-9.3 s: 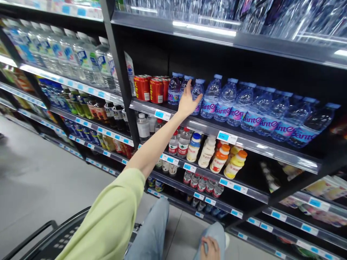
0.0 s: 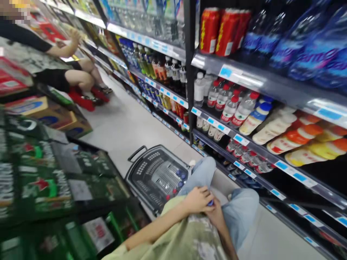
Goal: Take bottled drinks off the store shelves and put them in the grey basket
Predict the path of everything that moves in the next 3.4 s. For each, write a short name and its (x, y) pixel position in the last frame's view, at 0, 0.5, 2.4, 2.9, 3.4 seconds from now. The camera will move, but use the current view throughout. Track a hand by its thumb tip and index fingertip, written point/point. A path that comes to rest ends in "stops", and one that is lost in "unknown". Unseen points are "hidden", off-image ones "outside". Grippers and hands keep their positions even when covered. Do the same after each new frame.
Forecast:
small blue Ganten water bottle: (210, 204) (208, 209) (201, 202) (198, 198) (199, 197)
small blue Ganten water bottle: hidden (191, 196) (179, 181) (177, 179) (174, 176)
left hand: (214, 211)/(209, 201) (198, 198)/(194, 196) (180, 177)/(178, 178) unknown
right hand: (201, 206)/(200, 199) (202, 205)/(201, 203) (196, 203)/(195, 201) (193, 199)/(194, 197) (195, 200)/(200, 183)

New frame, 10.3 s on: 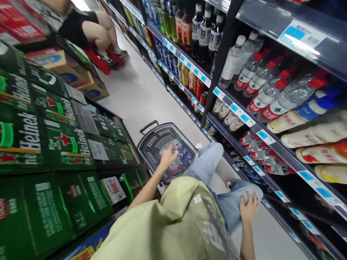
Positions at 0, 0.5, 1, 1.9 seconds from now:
right hand: (243, 196)/(246, 192) (243, 196)/(247, 193) (241, 192)/(247, 191) (238, 190)/(243, 191)

